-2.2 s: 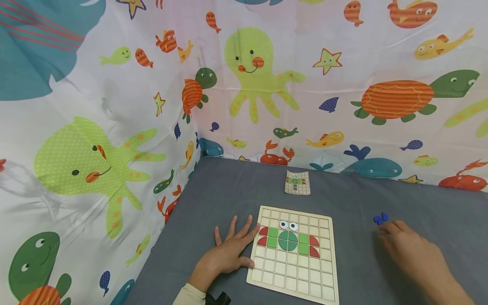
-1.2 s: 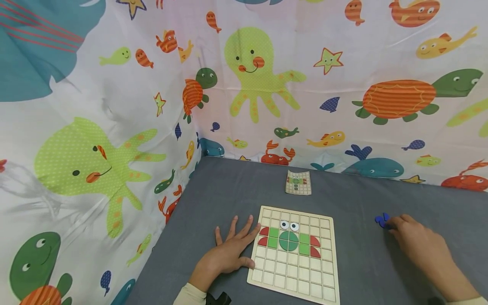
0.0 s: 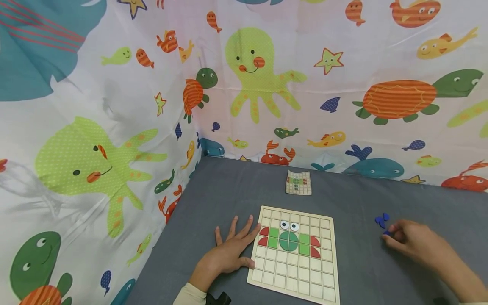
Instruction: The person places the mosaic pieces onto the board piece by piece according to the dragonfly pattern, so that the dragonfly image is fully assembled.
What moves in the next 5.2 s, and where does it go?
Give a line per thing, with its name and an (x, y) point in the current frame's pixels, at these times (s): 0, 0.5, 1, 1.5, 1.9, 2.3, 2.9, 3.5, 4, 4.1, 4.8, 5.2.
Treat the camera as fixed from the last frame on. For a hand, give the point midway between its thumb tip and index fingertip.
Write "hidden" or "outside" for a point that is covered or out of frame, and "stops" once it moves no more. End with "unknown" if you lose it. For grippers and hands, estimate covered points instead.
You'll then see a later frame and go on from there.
blue half-circle mosaic piece: (387, 233) (351, 237) (329, 240) (301, 248) (288, 253) stops
right hand: (385, 235) (351, 239) (329, 242) (303, 249) (290, 253) (288, 255) (288, 255) (288, 256) (305, 243) (314, 238) (374, 219) (386, 219)

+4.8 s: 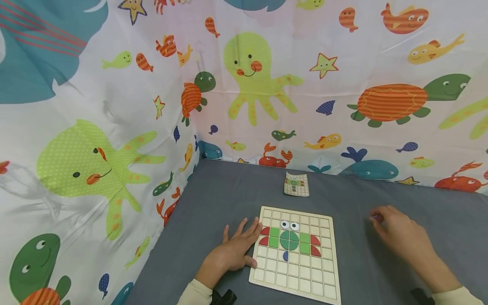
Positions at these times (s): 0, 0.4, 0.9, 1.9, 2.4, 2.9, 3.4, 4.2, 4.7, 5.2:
blue half-circle mosaic piece: (381, 217) (382, 217) (381, 216) (372, 216) (338, 227) (309, 249) (297, 256) (290, 256) stops
right hand: (370, 219) (381, 219) (382, 220) (369, 218) (336, 228) (310, 249) (298, 256) (292, 258) stops

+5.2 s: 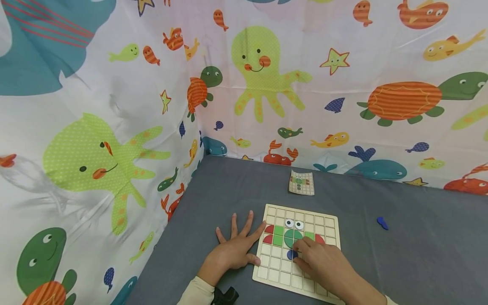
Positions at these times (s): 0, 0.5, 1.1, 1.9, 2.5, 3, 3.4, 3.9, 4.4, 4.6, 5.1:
blue half-circle mosaic piece: (380, 220) (380, 220) (380, 220) (380, 220) (380, 220) (380, 220) (381, 219) (379, 217) (358, 219) (344, 224) (315, 247)
right hand: (296, 256) (296, 256) (293, 256) (310, 244) (362, 225) (378, 223) (381, 222) (381, 219) (358, 222) (343, 227) (316, 249)

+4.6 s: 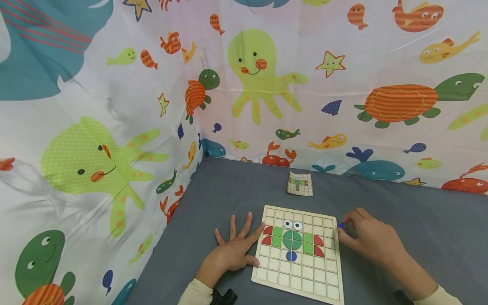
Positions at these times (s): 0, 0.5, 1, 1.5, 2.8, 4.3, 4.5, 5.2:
blue half-circle mosaic piece: (341, 225) (312, 248) (293, 262) (288, 266) stops
right hand: (341, 227) (314, 250) (294, 263) (288, 265) (288, 269) (311, 266) (322, 262) (373, 237)

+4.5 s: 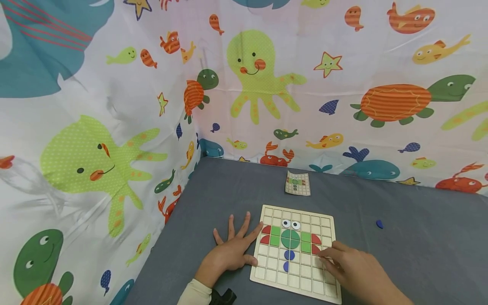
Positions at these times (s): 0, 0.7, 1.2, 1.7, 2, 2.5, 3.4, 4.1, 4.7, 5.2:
blue half-circle mosaic piece: (379, 224) (379, 224) (379, 222) (379, 220) (375, 219) (355, 223) (321, 247) (294, 265) (290, 268) (291, 268)
right hand: (320, 260) (369, 236) (377, 227) (383, 226) (380, 224) (357, 226) (319, 249) (297, 265) (291, 265) (292, 267)

